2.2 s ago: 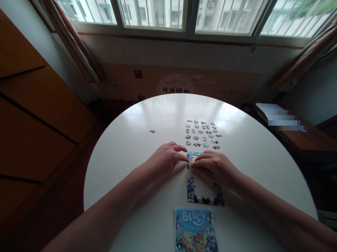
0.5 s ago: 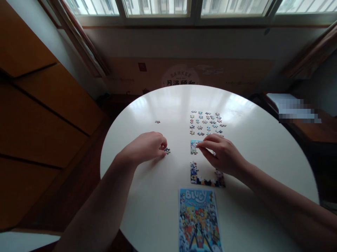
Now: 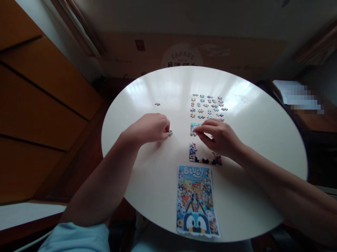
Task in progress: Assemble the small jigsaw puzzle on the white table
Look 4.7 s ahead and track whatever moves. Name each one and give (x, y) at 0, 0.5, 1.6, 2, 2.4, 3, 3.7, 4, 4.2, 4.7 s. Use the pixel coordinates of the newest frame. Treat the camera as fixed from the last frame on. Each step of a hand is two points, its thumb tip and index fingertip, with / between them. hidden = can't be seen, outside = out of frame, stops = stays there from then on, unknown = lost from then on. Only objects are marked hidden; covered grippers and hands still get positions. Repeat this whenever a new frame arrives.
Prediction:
multicolored edge puzzle piece: (170, 132) (191, 135) (191, 135) (192, 137) stops
small colorful puzzle piece: (157, 104) (157, 104) (157, 104) (157, 104) (157, 104) (157, 104) (156, 105) (158, 106) (158, 105) (180, 115)
left hand: (168, 134)/(167, 135) (187, 137)/(189, 138) (185, 133)/(193, 138) (186, 134)/(193, 139) (171, 111)/(180, 111) (134, 99)/(142, 97) (153, 105)/(157, 105) (156, 107)/(157, 106) (157, 105)/(158, 104) (177, 118)/(176, 118)
right hand: (198, 133)/(194, 135) (194, 139)/(191, 140) (194, 139)/(192, 141) (196, 140)/(194, 141) (200, 136)/(198, 136) (219, 117)/(218, 103) (220, 116)/(214, 110) (215, 122)/(208, 120) (214, 123)/(206, 121) (206, 126)/(201, 124)

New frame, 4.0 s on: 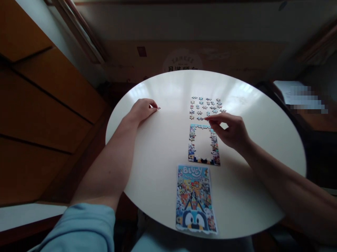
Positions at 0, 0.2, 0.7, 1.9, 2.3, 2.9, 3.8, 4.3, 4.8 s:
small colorful puzzle piece: (158, 109) (159, 107) (179, 116) (194, 136) (194, 137) (191, 136) stops
left hand: (157, 109)/(158, 109) (158, 108)/(159, 107) (176, 120)/(176, 120) (194, 139)/(189, 134) (193, 138)/(189, 135) (187, 139)/(193, 137) stops
right hand: (212, 122)/(205, 121) (211, 123)/(204, 122) (204, 126)/(198, 125) (199, 141)/(197, 142) (200, 143)/(199, 143) (196, 142)/(193, 144) stops

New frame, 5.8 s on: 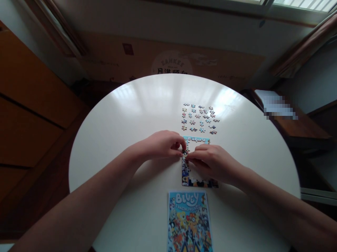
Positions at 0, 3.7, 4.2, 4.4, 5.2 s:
left hand: (181, 155)/(184, 153) (169, 130)/(158, 127) (175, 138)/(163, 132) (176, 141)/(163, 134) (171, 144)/(160, 138)

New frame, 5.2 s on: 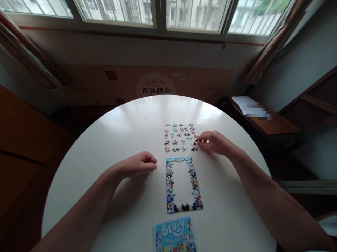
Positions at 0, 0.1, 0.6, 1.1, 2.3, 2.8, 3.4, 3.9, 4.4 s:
navy and white puzzle piece: (195, 143) (195, 143) (195, 145) (188, 178) (201, 142) stops
left hand: (155, 172)/(144, 168) (156, 172)/(144, 168) (160, 172)/(146, 170) (178, 180)/(168, 183) (160, 150)/(157, 157) (157, 148)/(151, 157) (157, 147)/(147, 156) stops
right hand: (199, 143)/(195, 144) (198, 144)/(194, 145) (197, 145)/(197, 145) (191, 177)/(191, 174) (204, 141)/(201, 141) (203, 129)/(202, 132) unknown

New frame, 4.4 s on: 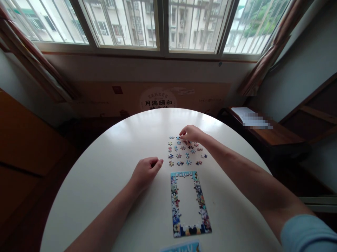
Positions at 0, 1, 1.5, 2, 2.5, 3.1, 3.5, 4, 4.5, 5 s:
light blue puzzle piece: (179, 137) (182, 162) (194, 193) (196, 214) (197, 218) (196, 222) (196, 221) (193, 219) stops
left hand: (162, 161)/(153, 171) (178, 170)/(176, 165) (193, 196)/(189, 185) (196, 208)/(187, 196) (189, 221)/(176, 215) (189, 221)/(177, 216) (189, 221)/(177, 219) (189, 222)/(176, 221) (176, 186)/(163, 194) (169, 173)/(157, 182)
right hand: (181, 138)/(180, 137) (182, 163)/(184, 160) (194, 203)/(193, 192) (196, 212)/(194, 207) (201, 215)/(195, 216) (201, 216)/(193, 221) (198, 220)/(193, 223) (210, 192)/(208, 192) (211, 196)/(206, 198) (212, 149)/(209, 149)

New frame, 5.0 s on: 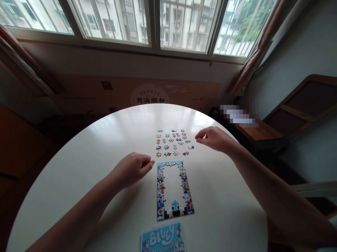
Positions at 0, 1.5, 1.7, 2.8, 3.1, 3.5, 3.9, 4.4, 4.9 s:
dark blue puzzle piece: (183, 131) (188, 129) (190, 133) (191, 135) stops
dark patterned puzzle piece: (174, 131) (174, 131) (174, 131) (174, 131) (174, 131) (174, 127) (183, 187) (184, 199) (184, 204)
left hand: (154, 163)/(141, 171) (152, 161)/(139, 169) (154, 164)/(141, 172) (152, 162)/(140, 172) (152, 161)/(139, 170) (151, 160)/(137, 169) (170, 189)/(154, 191) (174, 200)/(160, 198) (184, 200)/(181, 207)
right hand: (198, 140)/(196, 141) (188, 132)/(191, 131) (191, 134)/(192, 133) (179, 130)/(176, 129) (177, 133)/(175, 132) (178, 130)/(178, 130) (187, 190)/(182, 190) (186, 195)/(180, 193) (189, 204)/(186, 199)

